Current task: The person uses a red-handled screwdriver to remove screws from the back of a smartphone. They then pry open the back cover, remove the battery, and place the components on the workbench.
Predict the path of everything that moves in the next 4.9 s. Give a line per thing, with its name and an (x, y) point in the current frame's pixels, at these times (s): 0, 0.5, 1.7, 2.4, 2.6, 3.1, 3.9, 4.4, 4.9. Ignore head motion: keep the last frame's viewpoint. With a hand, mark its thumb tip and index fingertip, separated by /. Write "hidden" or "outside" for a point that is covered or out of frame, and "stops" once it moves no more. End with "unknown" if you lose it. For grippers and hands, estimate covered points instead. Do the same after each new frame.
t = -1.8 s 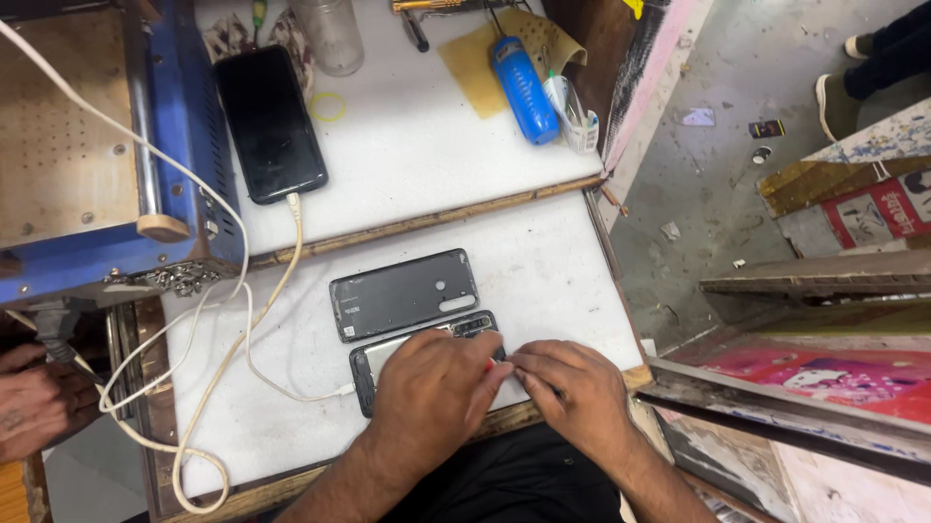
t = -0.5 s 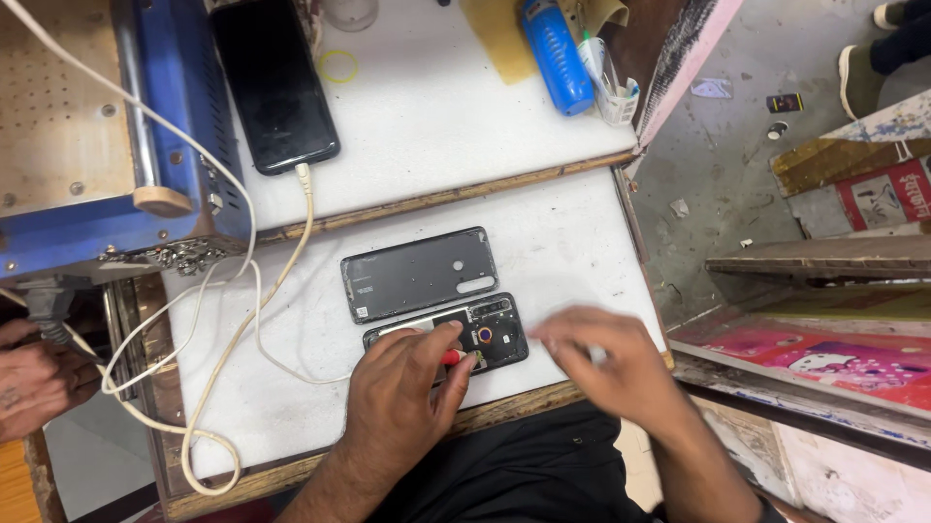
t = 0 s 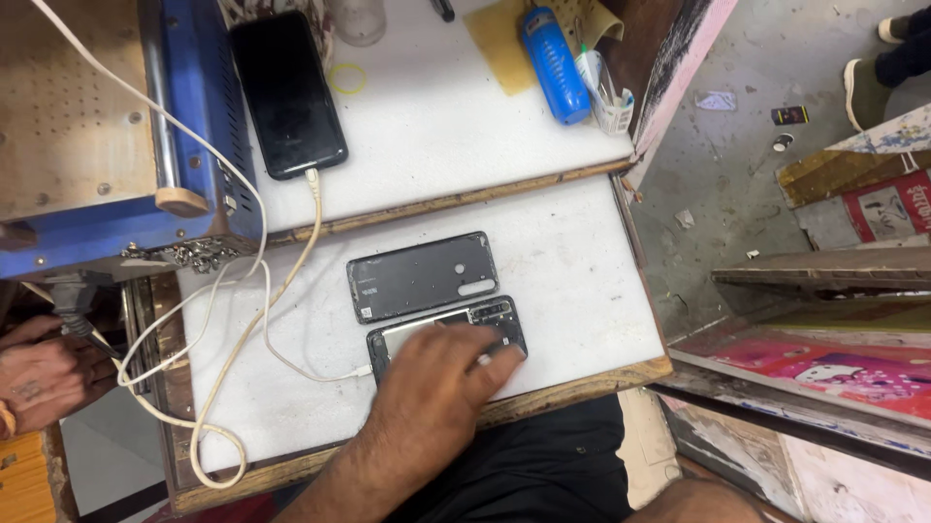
red-handled screwdriver: hidden hidden hidden (457, 356) (456, 356) (482, 378) (434, 336) hidden hidden
left hand: (489, 372)/(514, 354) (481, 369)/(501, 347) (478, 371)/(500, 341) (479, 359)/(458, 327) (478, 361)/(458, 329) (487, 380)/(506, 353) (461, 338)/(432, 308) (485, 349)/(484, 318) (476, 346)/(480, 320)

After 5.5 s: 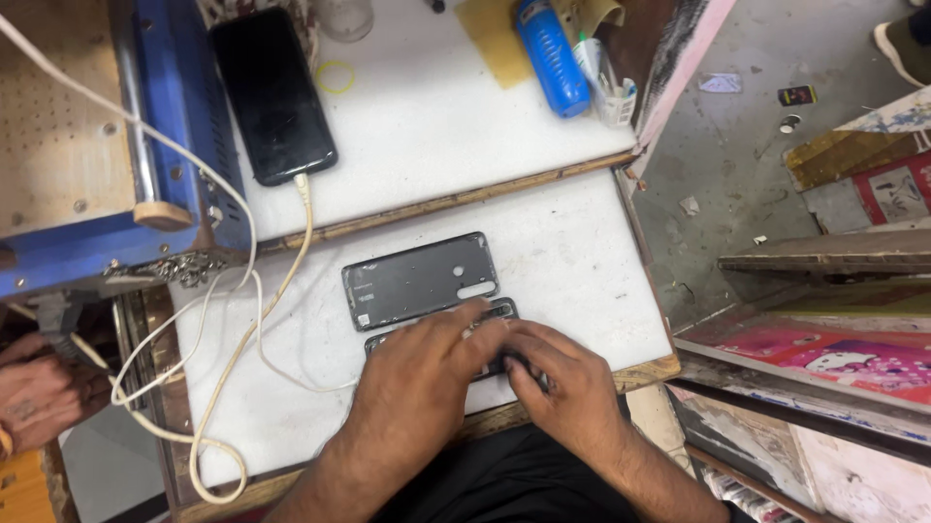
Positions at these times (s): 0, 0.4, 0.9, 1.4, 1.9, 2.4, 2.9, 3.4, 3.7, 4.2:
smartphone with back cover removed: (444, 331) (444, 329) (443, 327) (447, 346) (447, 346) (447, 346) (450, 354) (458, 352) (454, 354) (441, 359)
red-handled screwdriver: hidden hidden hidden (445, 335) (440, 347) (312, 355) (348, 390) (350, 381) (350, 392) (323, 367)
left hand: (479, 350)/(491, 327) (492, 348)/(487, 318) (488, 347)/(488, 317) (471, 340)/(442, 308) (468, 351)/(434, 319) (334, 351)/(271, 336) (370, 387)/(311, 367) (375, 376)/(320, 356) (377, 386)/(318, 369) (352, 364)/(288, 350)
right hand: (513, 363)/(508, 335) (513, 364)/(508, 336) (514, 358)/(508, 331) (510, 330)/(498, 311) (498, 349)/(491, 325) (429, 284)/(428, 270) (482, 376)/(465, 358) (489, 387)/(474, 373) (476, 389)/(466, 367) (411, 343)/(408, 320)

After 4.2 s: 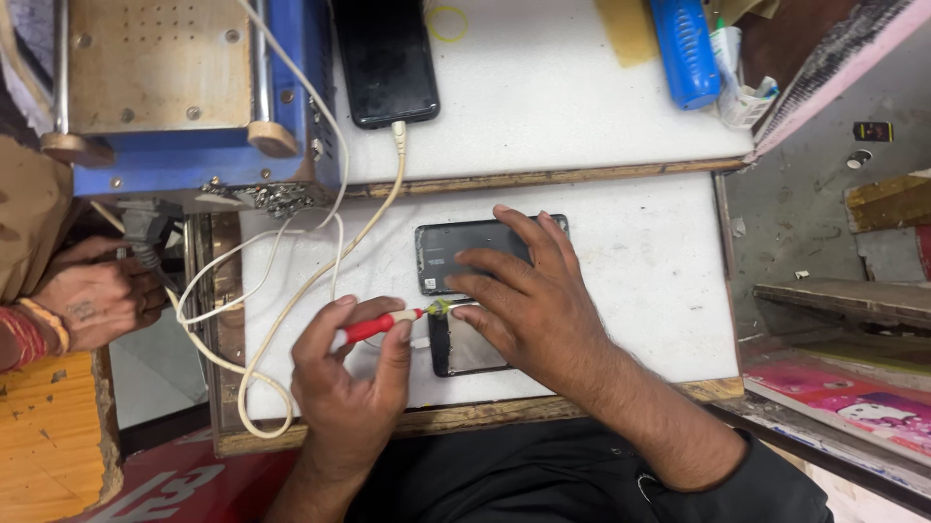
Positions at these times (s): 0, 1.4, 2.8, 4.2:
smartphone with back cover removed: (480, 343) (480, 343) (480, 343) (508, 337)
red-handled screwdriver: (380, 324) (388, 306) (565, 336) (288, 341)
left hand: (405, 326)/(351, 301) (393, 347)/(365, 283) (537, 361)/(512, 333) (473, 388)/(471, 334)
right hand: (462, 315)/(462, 292) (605, 323)/(587, 307) (594, 318)/(576, 302) (616, 315)/(589, 302)

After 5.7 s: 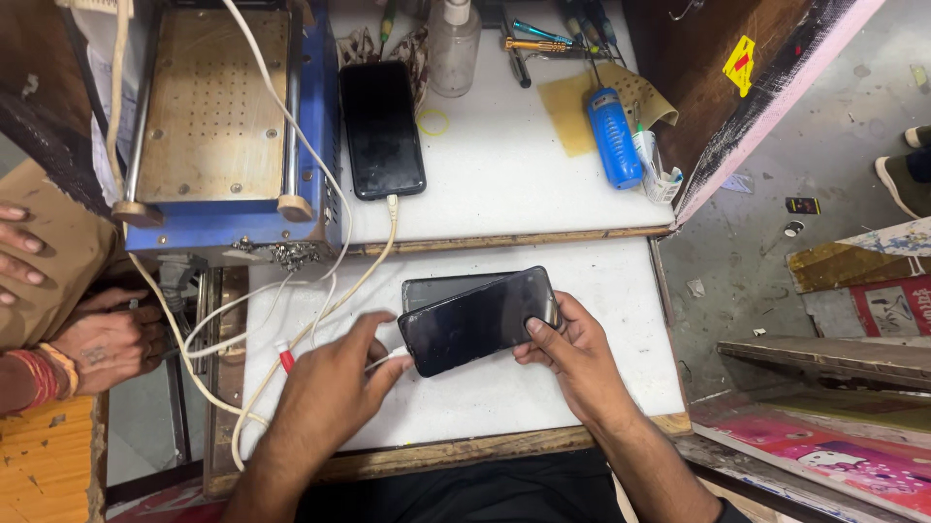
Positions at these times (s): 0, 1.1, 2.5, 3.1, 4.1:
smartphone with back cover removed: (479, 320) (440, 357) (436, 323) (443, 241) (426, 267)
thin white charging cable: (316, 323) (343, 329) stops
left hand: (410, 364)/(397, 325) (433, 362)/(405, 306) (467, 325)/(406, 282) (476, 251)/(389, 193) (450, 269)/(401, 212)
right hand: (531, 324)/(524, 304) (470, 405)/(483, 380) (490, 380)/(484, 372) (484, 304)/(486, 303) (476, 334)/(460, 315)

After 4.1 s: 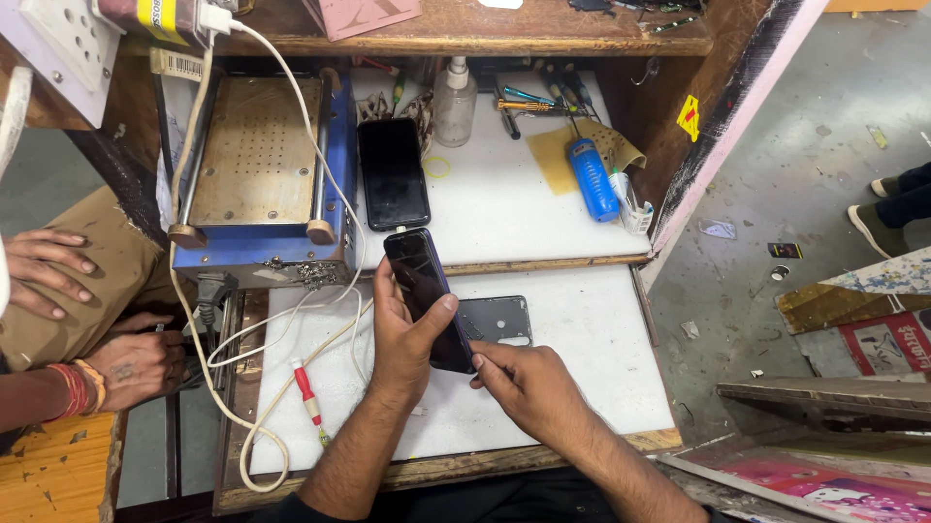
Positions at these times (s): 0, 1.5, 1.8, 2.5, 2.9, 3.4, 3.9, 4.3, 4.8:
smartphone with back cover removed: (429, 298) (457, 334) (462, 345) (482, 357) (481, 361) (457, 352) (444, 360) (452, 369) (451, 353)
left hand: (450, 300)/(406, 251) (488, 369)/(426, 285) (482, 377)/(430, 296) (479, 383)/(463, 321) (482, 385)/(467, 323) (459, 370)/(395, 303) (428, 348)/(394, 314) (448, 358)/(406, 322) (469, 369)/(431, 316)
right hand: (474, 363)/(460, 346) (489, 338)/(482, 314) (502, 349)/(491, 329) (537, 374)/(500, 333) (515, 365)/(499, 334) (538, 376)/(523, 355) (522, 404)/(497, 369) (527, 410)/(494, 375) (499, 386)/(475, 352)

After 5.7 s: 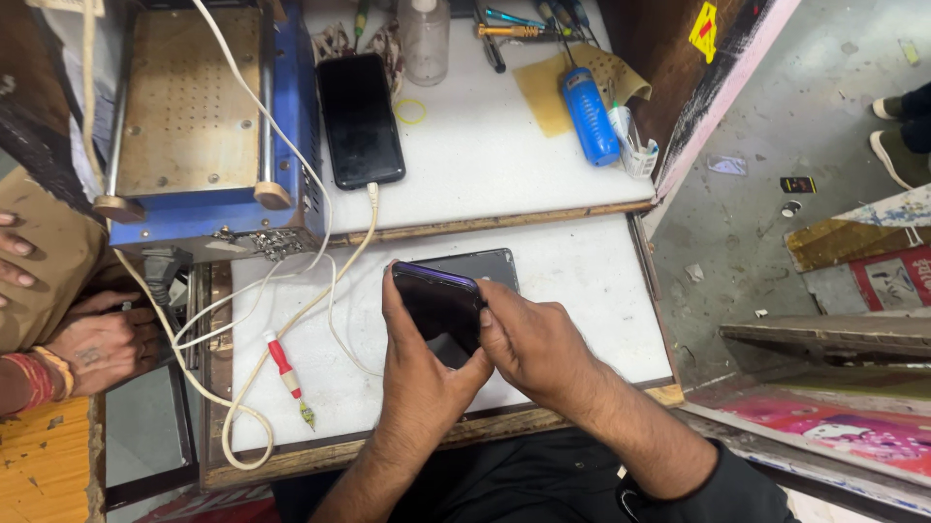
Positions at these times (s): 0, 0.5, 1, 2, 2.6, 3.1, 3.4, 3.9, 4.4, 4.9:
smartphone with back cover removed: (441, 309) (451, 313) (471, 314) (457, 323) (473, 327) (498, 315) (498, 309) (501, 315) (492, 320) (489, 323)
phone inner frame with purple rim: hidden hidden hidden hidden hidden (498, 315) (498, 309) (487, 302) (461, 298) (438, 285)
left hand: (500, 342)/(388, 269) (485, 345)/(403, 270) (464, 339)/(442, 276) (462, 337)/(482, 297) (456, 354)/(447, 313) (492, 364)/(473, 307) (493, 382)/(481, 317) (472, 361)/(466, 307) (441, 335)/(444, 297) (398, 306)/(404, 284)
right hand: (480, 314)/(467, 285) (496, 309)/(478, 288) (522, 326)/(490, 297) (511, 321)/(526, 311) outside (562, 293)/(518, 251) (571, 276)/(522, 248) (572, 275)/(520, 246) (572, 277)/(519, 247) (545, 282)/(524, 248)

